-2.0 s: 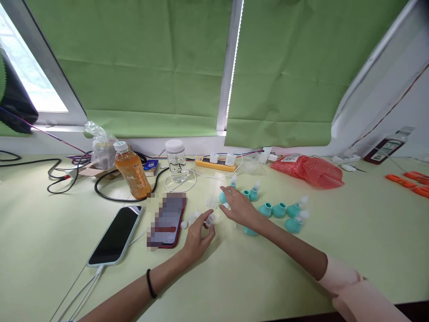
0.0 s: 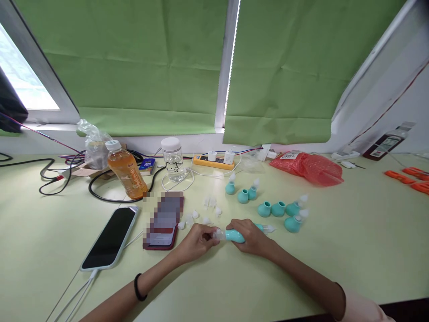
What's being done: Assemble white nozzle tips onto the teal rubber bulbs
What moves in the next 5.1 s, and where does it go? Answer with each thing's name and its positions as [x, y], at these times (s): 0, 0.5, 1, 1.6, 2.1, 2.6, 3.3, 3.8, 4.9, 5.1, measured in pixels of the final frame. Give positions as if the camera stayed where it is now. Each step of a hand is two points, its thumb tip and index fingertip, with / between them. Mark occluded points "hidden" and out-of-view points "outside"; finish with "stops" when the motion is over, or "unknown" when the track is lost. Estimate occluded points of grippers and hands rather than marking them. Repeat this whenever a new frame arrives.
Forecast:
teal rubber bulb: [235, 236] [236, 233] [230, 238] [206, 239] [204, 237] [206, 239] [206, 240] [221, 196] [222, 201] [222, 201]
clear plastic nozzle base: [219, 235] [222, 233] [216, 227] [213, 229] [214, 226] [216, 229] [216, 231] [227, 188] [223, 193] [223, 193]
white nozzle tip: [218, 211] [218, 211] [218, 211] [218, 211] [219, 219] [222, 225] [222, 228] [230, 180] [225, 188] [225, 188]
left hand: [221, 239]/[222, 242] [218, 239]/[225, 231] [218, 229]/[220, 230] [217, 233]/[214, 226] [215, 230]/[216, 226] [217, 236]/[218, 228] [215, 241]/[219, 231] [217, 243]/[225, 234] [212, 243]/[220, 226] [216, 240]/[222, 224]
right hand: [235, 235]/[227, 234] [229, 241]/[230, 233] [226, 249]/[222, 228] [219, 213]/[215, 213] [222, 225]/[221, 219] [226, 229]/[231, 226] [222, 230]/[229, 231] [228, 187]/[232, 190] [251, 199]/[248, 191] [242, 205]/[239, 193]

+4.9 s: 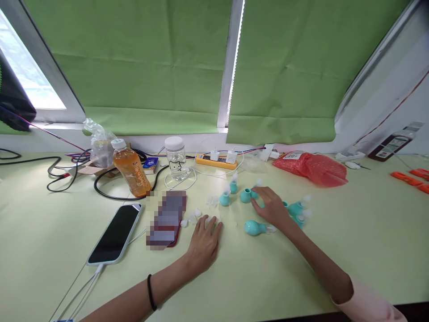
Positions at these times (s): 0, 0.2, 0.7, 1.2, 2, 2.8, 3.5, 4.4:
teal rubber bulb: [245, 196] [245, 196] [247, 202] [226, 234] [238, 206] stops
teal bulb with nozzle: [254, 228] [254, 228] [254, 228] [251, 219] [248, 214] [248, 211] [252, 214] [252, 214]
clear plastic nozzle base: hidden hidden hidden hidden hidden hidden [201, 209] [223, 231]
left hand: [214, 241]/[222, 224] [218, 238]/[225, 222] [219, 239]/[225, 224] [215, 237]/[223, 224] [218, 233]/[225, 221] [203, 219]/[204, 196] [188, 217]/[207, 200] [218, 226]/[220, 214]
right hand: [254, 198]/[250, 190] [244, 204]/[241, 192] [247, 205]/[243, 201] [231, 238]/[223, 224] [240, 210]/[239, 199] [241, 207]/[243, 198] [239, 211]/[243, 199] [228, 235]/[223, 226]

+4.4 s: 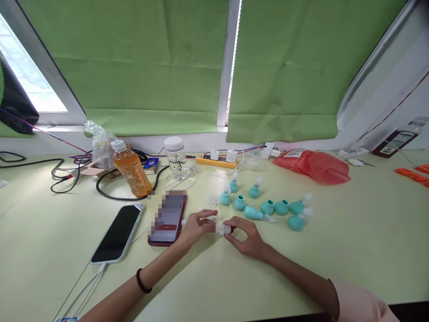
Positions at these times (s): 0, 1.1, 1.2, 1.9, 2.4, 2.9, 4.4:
teal rubber bulb: [239, 203] [239, 203] [239, 203] [239, 203] [239, 203] [239, 203] [240, 217]
left hand: [218, 225]/[220, 214] [220, 236]/[228, 228] [222, 237]/[228, 227] [220, 230]/[225, 226] [221, 232]/[225, 232] [222, 227]/[226, 233] [219, 223]/[220, 219]
right hand: [228, 235]/[224, 226] [226, 229]/[223, 230] [227, 229]/[222, 230] [227, 227]/[223, 229] [227, 227]/[220, 227] [226, 234]/[219, 228] [241, 224]/[236, 214]

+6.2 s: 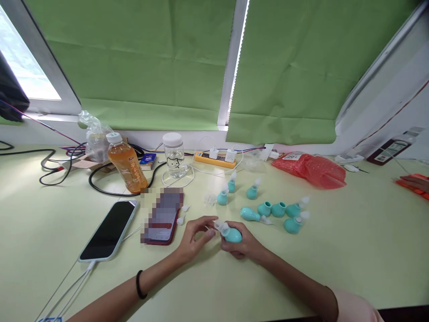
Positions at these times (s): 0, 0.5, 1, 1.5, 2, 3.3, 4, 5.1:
teal rubber bulb: [233, 235] [237, 229] [233, 233] [233, 233] [233, 234] [248, 198] [243, 198] [243, 198]
clear plastic nozzle base: [222, 228] [228, 222] [222, 226] [222, 227] [221, 228] [249, 189] [245, 191] [245, 191]
white nozzle tip: hidden hidden [213, 219] [215, 223] [215, 223] [248, 182] [247, 187] [247, 187]
left hand: [214, 230]/[219, 220] [207, 230]/[217, 221] [211, 217]/[210, 215] [213, 221]/[215, 216] [214, 223]/[217, 219] [194, 202]/[198, 194] [186, 209]/[201, 203] [205, 205]/[208, 202]
right hand: [223, 246]/[225, 236] [225, 231]/[229, 232] [224, 236]/[229, 240] [224, 238]/[230, 242] [221, 238]/[228, 240] [246, 194]/[247, 190] [248, 198]/[260, 183] [232, 221]/[230, 225]

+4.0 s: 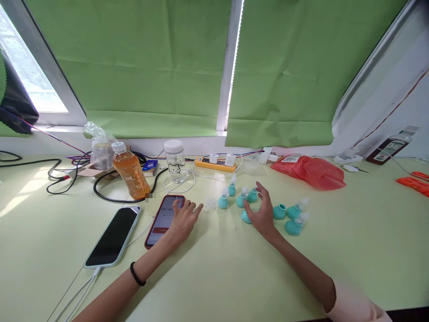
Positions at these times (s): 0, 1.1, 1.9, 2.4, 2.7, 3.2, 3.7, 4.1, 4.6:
clear plastic nozzle base: hidden [212, 209] [218, 229] [218, 228] [218, 228] [218, 229] [217, 227] [217, 226] [215, 229]
left hand: [188, 213]/[202, 207] [206, 209]/[210, 206] [222, 235]/[219, 220] [223, 235]/[223, 223] [223, 235]/[223, 224] [223, 236]/[224, 226] [222, 233]/[220, 222] [222, 232]/[220, 219] [223, 235]/[217, 232]
right hand: [248, 201]/[259, 185] [234, 224]/[231, 228] [226, 229]/[225, 227] [228, 230]/[223, 230] [228, 231]/[224, 232] [229, 233]/[224, 234] [226, 237]/[220, 226] [224, 237]/[220, 229] [230, 216]/[223, 205]

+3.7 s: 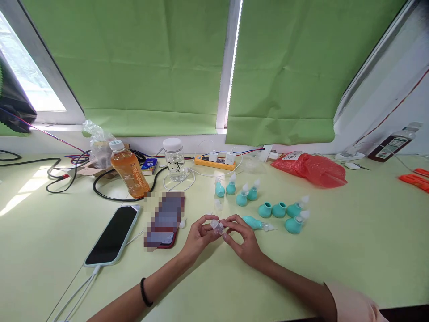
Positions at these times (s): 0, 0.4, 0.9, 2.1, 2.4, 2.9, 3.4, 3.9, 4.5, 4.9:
teal rubber bulb: [265, 210] [265, 210] [265, 210] [252, 203] [223, 228] [232, 227] [232, 231] [232, 234] [239, 221] [235, 224]
clear plastic nozzle base: [217, 225] [216, 224] [215, 228] [215, 224] [210, 218] [215, 224] [218, 229] [220, 236] [232, 209] [225, 215]
left hand: [221, 231]/[219, 220] [221, 230]/[220, 218] [222, 234]/[216, 230] [217, 228]/[216, 225] [212, 223]/[213, 219] [216, 226]/[219, 224] [221, 230]/[223, 233] [222, 240]/[227, 237] [208, 221]/[209, 211] [215, 223]/[218, 216]
right hand: [226, 235]/[219, 225] [224, 236]/[220, 227] [230, 214]/[223, 203] [253, 205]/[249, 198] [224, 236]/[218, 220] [234, 233]/[227, 225] [231, 229]/[226, 228] [226, 244]/[226, 242] [229, 220]/[230, 223] [225, 224]/[224, 219]

